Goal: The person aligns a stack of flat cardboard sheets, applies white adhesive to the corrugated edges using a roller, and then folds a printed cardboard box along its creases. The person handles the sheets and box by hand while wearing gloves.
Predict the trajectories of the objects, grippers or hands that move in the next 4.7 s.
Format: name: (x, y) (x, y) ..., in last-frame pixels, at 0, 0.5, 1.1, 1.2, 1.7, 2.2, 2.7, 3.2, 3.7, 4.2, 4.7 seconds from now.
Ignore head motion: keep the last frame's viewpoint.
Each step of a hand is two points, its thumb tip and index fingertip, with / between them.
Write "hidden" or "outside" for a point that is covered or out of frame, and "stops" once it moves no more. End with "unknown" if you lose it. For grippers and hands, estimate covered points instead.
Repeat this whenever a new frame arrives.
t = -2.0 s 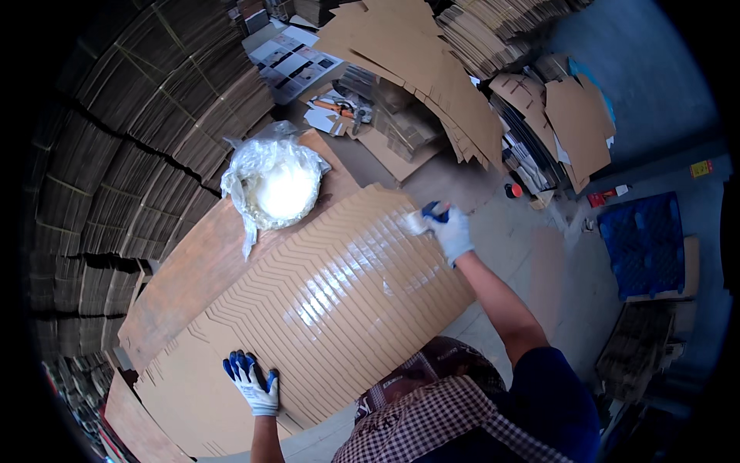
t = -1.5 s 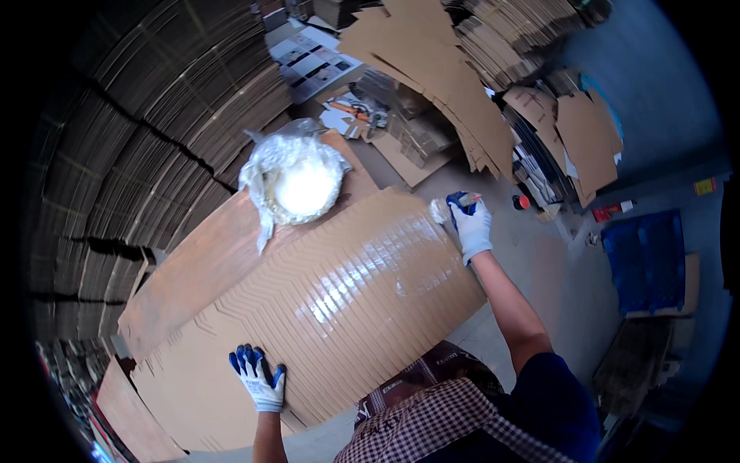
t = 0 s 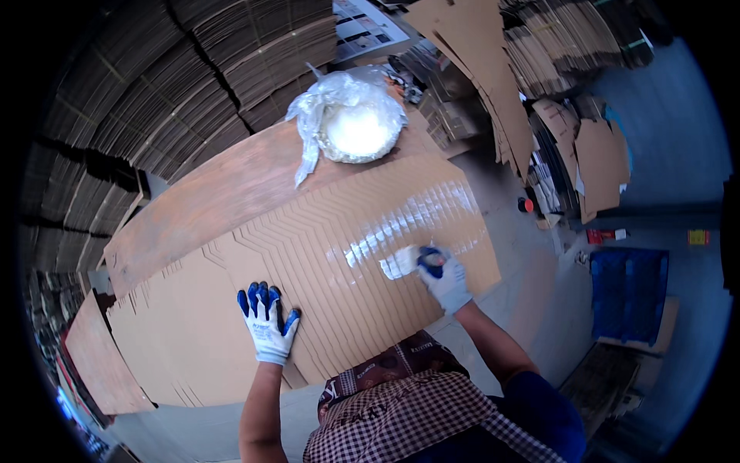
glue brush with red-tipped handle: (419, 258) (452, 244) (412, 299) (467, 258) (471, 263) (486, 234) (492, 215) (486, 206) (476, 181) (474, 185) (502, 212)
left hand: (295, 314)/(276, 289) (289, 311)/(271, 286) (283, 309)/(267, 285) (283, 309)/(268, 285) (279, 309)/(263, 285) (275, 313)/(257, 288) (276, 319)/(260, 292) (443, 170)/(445, 149) (431, 166)/(433, 160) stops
right hand: (418, 266)/(427, 248) (429, 269)/(437, 251) (408, 314)/(410, 295) (455, 279)/(461, 267) (467, 266)/(479, 260) (473, 239)/(487, 231) (486, 218)/(493, 210) (478, 208)/(485, 198) (469, 185)/(478, 178) (473, 189)/(483, 180) (496, 217)/(501, 205)

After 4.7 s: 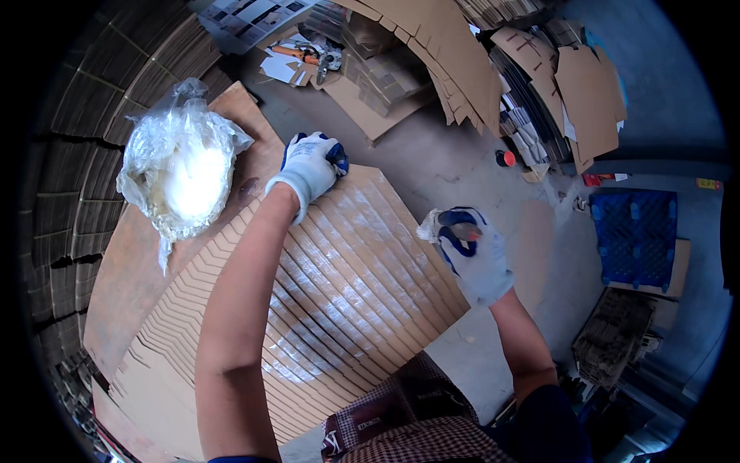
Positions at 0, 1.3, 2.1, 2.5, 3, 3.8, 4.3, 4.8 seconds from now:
glue brush with red-tipped handle: (447, 231) (464, 289) (369, 381) (335, 392) (357, 368) (280, 320) (256, 311) (274, 269)
left hand: (333, 166)/(336, 160) (328, 163)/(331, 154) (157, 346)/(142, 323) (167, 397)/(157, 380) (170, 387)/(165, 378) (173, 388)/(164, 379) stops
right hand: (439, 241)/(445, 220) (454, 303)/(468, 281) (367, 389)/(373, 373) (337, 397)/(343, 381) (348, 381)/(358, 363) (289, 358)/(269, 335) (243, 325)/(253, 300) (272, 273)/(289, 256)

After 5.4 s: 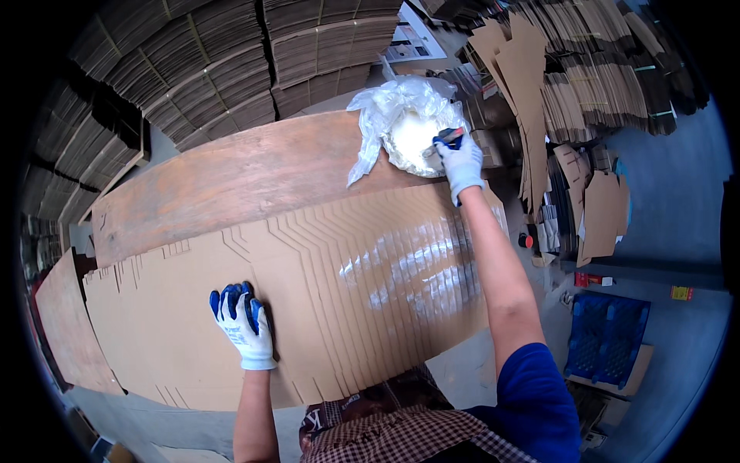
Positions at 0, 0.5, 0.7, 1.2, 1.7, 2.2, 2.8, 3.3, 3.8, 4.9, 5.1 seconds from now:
glue brush with red-tipped handle: (442, 144) (464, 158) (397, 237) (338, 262) (340, 296) (352, 337) (353, 369) (369, 362) (420, 340) (355, 316) (354, 296)
left hand: (253, 304)/(246, 292) (259, 304)/(250, 290) (260, 303)/(251, 288) (270, 296)/(252, 276) (271, 292)/(249, 267) (270, 291)/(249, 268) unknown
right hand: (436, 140)/(449, 133) (462, 149)/(456, 150) (411, 220)/(403, 210) (340, 270)/(341, 255) (340, 306)/(338, 289) (348, 345)/(346, 328) (349, 379)/(349, 361) (370, 372)/(379, 352) (409, 350)/(422, 332) (352, 326)/(354, 306) (348, 307)/(351, 287)

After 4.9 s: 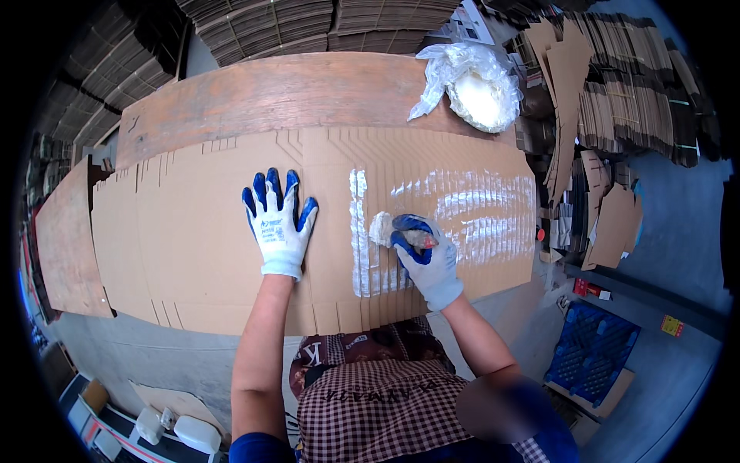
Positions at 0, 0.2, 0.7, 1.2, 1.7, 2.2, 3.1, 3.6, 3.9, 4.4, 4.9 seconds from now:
glue brush with red-tipped handle: (401, 234) (404, 213) (381, 178) (380, 191) (382, 227) (383, 265) (415, 271) (377, 262) (400, 224) (374, 207) (404, 193)
right hand: (396, 244)/(402, 223) (397, 223)/(403, 205) (375, 185)/(388, 168) (373, 201)/(383, 181) (374, 237)/(383, 218) (373, 278)/(378, 255) (401, 297)/(406, 273) (380, 297)/(372, 276) (385, 264)/(382, 241) (369, 243)/(367, 214) (391, 201)/(404, 185)

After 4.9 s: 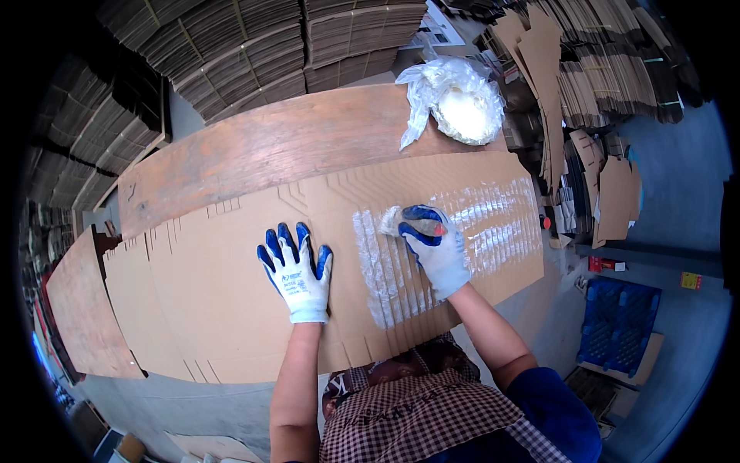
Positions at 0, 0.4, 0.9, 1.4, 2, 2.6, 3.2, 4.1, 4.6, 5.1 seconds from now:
glue brush with red-tipped handle: (410, 225) (392, 212) (429, 208) (413, 228) (405, 276) (463, 240) (414, 210) (412, 200) (386, 208) (436, 269)
right hand: (400, 235)/(409, 216) (384, 218)/(398, 204) (419, 211)/(434, 201) (409, 238)/(417, 217) (413, 303)/(406, 282) (463, 251)/(472, 233) (410, 215)/(428, 204) (399, 203)/(422, 194) (383, 211)/(400, 201) (425, 279)/(437, 257)

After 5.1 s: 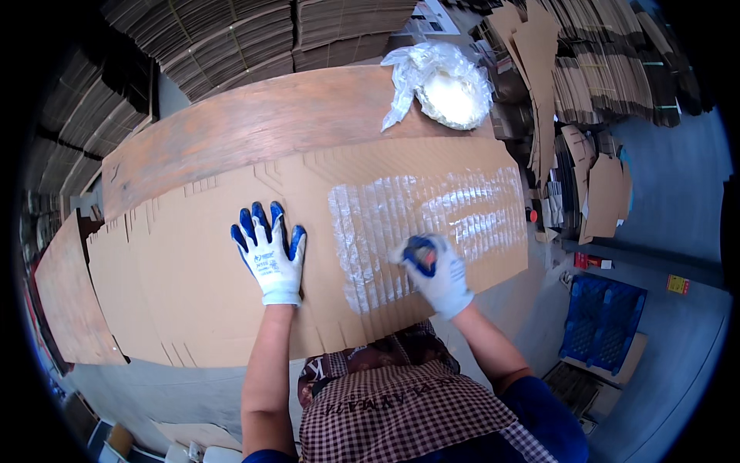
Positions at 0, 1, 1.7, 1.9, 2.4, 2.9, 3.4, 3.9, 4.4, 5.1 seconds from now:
glue brush with red-tipped handle: (414, 253) (392, 255) (399, 306) (424, 281) (375, 317) (435, 280) (443, 264) (421, 257) (457, 228) (456, 200)
right hand: (402, 264)/(415, 242) (389, 300)/(384, 279) (408, 338)/(401, 318) (417, 327)/(412, 304) (387, 352)/(378, 334) (430, 326)/(428, 302) (435, 301)/(435, 279) (426, 279)/(426, 260) (445, 255)/(449, 234) (440, 215)/(452, 199)

